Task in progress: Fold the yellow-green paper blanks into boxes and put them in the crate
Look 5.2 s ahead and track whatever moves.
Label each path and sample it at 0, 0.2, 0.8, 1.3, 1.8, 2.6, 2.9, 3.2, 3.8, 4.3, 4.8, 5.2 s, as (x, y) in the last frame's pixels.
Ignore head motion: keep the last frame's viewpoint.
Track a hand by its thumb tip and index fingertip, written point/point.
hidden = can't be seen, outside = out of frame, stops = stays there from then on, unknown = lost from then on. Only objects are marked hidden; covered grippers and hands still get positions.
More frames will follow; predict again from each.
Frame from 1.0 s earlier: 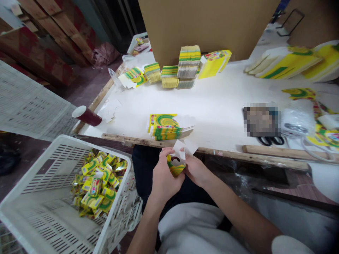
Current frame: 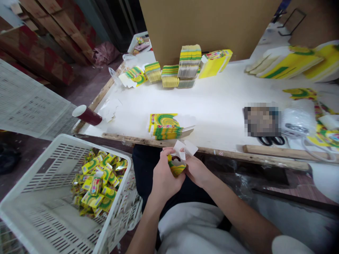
yellow-green paper box: (177, 162) (177, 163) (179, 163) (177, 163) (168, 165) (172, 162) (173, 162) (174, 163) (175, 162) stops
left hand: (180, 171)/(174, 152) (180, 171)/(174, 152) (182, 171)/(176, 153) (180, 172)/(175, 155) (177, 167)/(174, 155) (172, 170)/(171, 150) (177, 169)/(169, 150) (176, 170)/(167, 151) (177, 167)/(170, 146) (175, 168)/(170, 147) (175, 169)/(170, 148) (178, 167)/(172, 145)
right hand: (178, 149)/(167, 148) (178, 149)/(167, 148) (178, 150)/(172, 150) (173, 160)/(166, 149) (173, 169)/(162, 148) (179, 168)/(166, 156) (183, 162)/(177, 139) (190, 149)/(176, 150) (187, 150)/(182, 152) (183, 154)/(172, 152) (178, 166)/(175, 140) (185, 150)/(177, 143)

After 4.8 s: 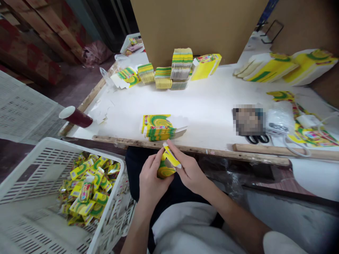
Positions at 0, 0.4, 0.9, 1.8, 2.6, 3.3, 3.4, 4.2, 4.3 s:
yellow-green paper box: (168, 163) (170, 161) (169, 165) (160, 164) (159, 165) (158, 163) (157, 163) (163, 167) (163, 167)
left hand: (168, 170)/(163, 148) (172, 167)/(166, 146) (174, 173)/(172, 163) (152, 161)/(144, 157) (149, 157)/(140, 154) (147, 160)/(140, 155) (148, 160)/(142, 155) (159, 161)/(157, 158) (159, 161)/(158, 158)
right hand: (171, 166)/(168, 141) (178, 150)/(170, 144) (168, 166)/(162, 145) (172, 163)/(166, 143) (174, 165)/(161, 165) (165, 165)/(160, 141) (163, 166)/(159, 142) (167, 162)/(159, 145) (169, 161)/(159, 144)

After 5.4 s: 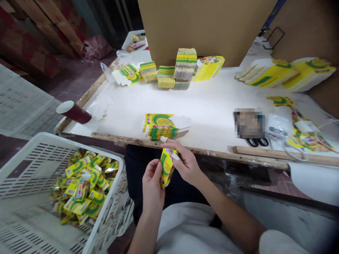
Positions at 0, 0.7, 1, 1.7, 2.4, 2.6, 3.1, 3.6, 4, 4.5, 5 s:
yellow-green paper box: (167, 167) (173, 159) (172, 165) (178, 154) (169, 158) (170, 166) (171, 168) (167, 167) (165, 169) (156, 159) hidden
left hand: (164, 162)/(159, 161) (178, 173)/(167, 157) (178, 171)/(169, 156) (159, 169)/(161, 167) (176, 173)/(173, 162) (185, 179)/(180, 165) (187, 182)/(186, 169) (176, 175)/(175, 165) (171, 170)/(171, 164) (154, 164)/(149, 162) unknown
right hand: (173, 155)/(162, 147) (172, 154)/(173, 142) (169, 160)/(168, 149) (187, 141)/(188, 138) (182, 145)/(183, 143) (177, 148)/(177, 145) (175, 154)/(173, 145) (176, 155)/(171, 150) (172, 161)/(169, 160) (167, 150)/(167, 149) (173, 130)/(166, 125)

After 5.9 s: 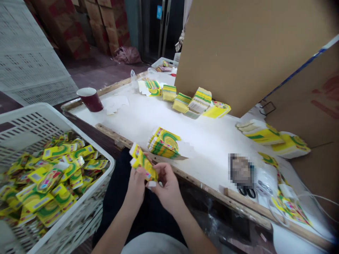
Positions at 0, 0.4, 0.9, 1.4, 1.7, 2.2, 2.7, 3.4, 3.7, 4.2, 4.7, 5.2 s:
yellow-green paper box: (144, 164) (143, 172) (155, 175) (160, 177) (161, 177) (164, 181) (163, 179) (163, 177) (162, 177) (162, 179) stops
right hand: (147, 186)/(152, 172) (150, 187)/(150, 179) (170, 178)/(160, 176) (178, 176)/(165, 172) (172, 184)/(164, 180) (173, 175)/(172, 174) (180, 181)/(167, 171) (167, 186)/(165, 170) (167, 181)/(164, 168) (166, 180)/(167, 167) stops

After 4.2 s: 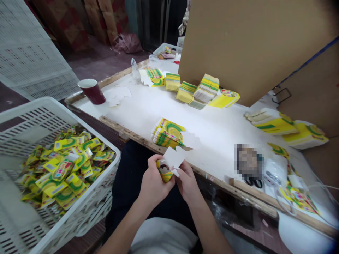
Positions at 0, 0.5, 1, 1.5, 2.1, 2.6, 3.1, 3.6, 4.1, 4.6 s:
left hand: (171, 175)/(162, 159) (173, 174)/(163, 161) (172, 175)/(164, 160) (170, 175)/(164, 160) (168, 174)/(166, 160) (170, 176)/(169, 159) (168, 180)/(169, 155) (167, 184)/(170, 155) (168, 182)/(169, 153) (169, 181)/(171, 154)
right hand: (171, 169)/(171, 158) (172, 169)/(172, 158) (173, 169)/(173, 158) (171, 167)/(171, 159) (170, 175)/(163, 161) (174, 173)/(167, 159) (174, 177)/(164, 172) (173, 179)/(165, 178) (169, 181)/(160, 167) (171, 179)/(163, 165)

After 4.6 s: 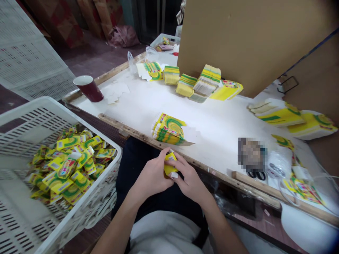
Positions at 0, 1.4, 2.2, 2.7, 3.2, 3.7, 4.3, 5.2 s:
yellow-green paper box: (171, 165) (172, 165) (172, 165) (170, 166) (173, 164) (175, 158) (177, 154) (172, 158)
left hand: (170, 176)/(172, 149) (173, 177)/(172, 149) (172, 178)/(172, 151) (172, 178)/(171, 151) (173, 174)/(171, 148) (174, 167)/(166, 148) (172, 163)/(165, 141) (171, 166)/(156, 140)
right hand: (172, 174)/(164, 161) (174, 171)/(168, 168) (173, 170)/(168, 172) (171, 173)/(164, 171) (172, 170)/(168, 168) (181, 162)/(180, 157) (182, 161)/(181, 156) (180, 163)/(179, 159)

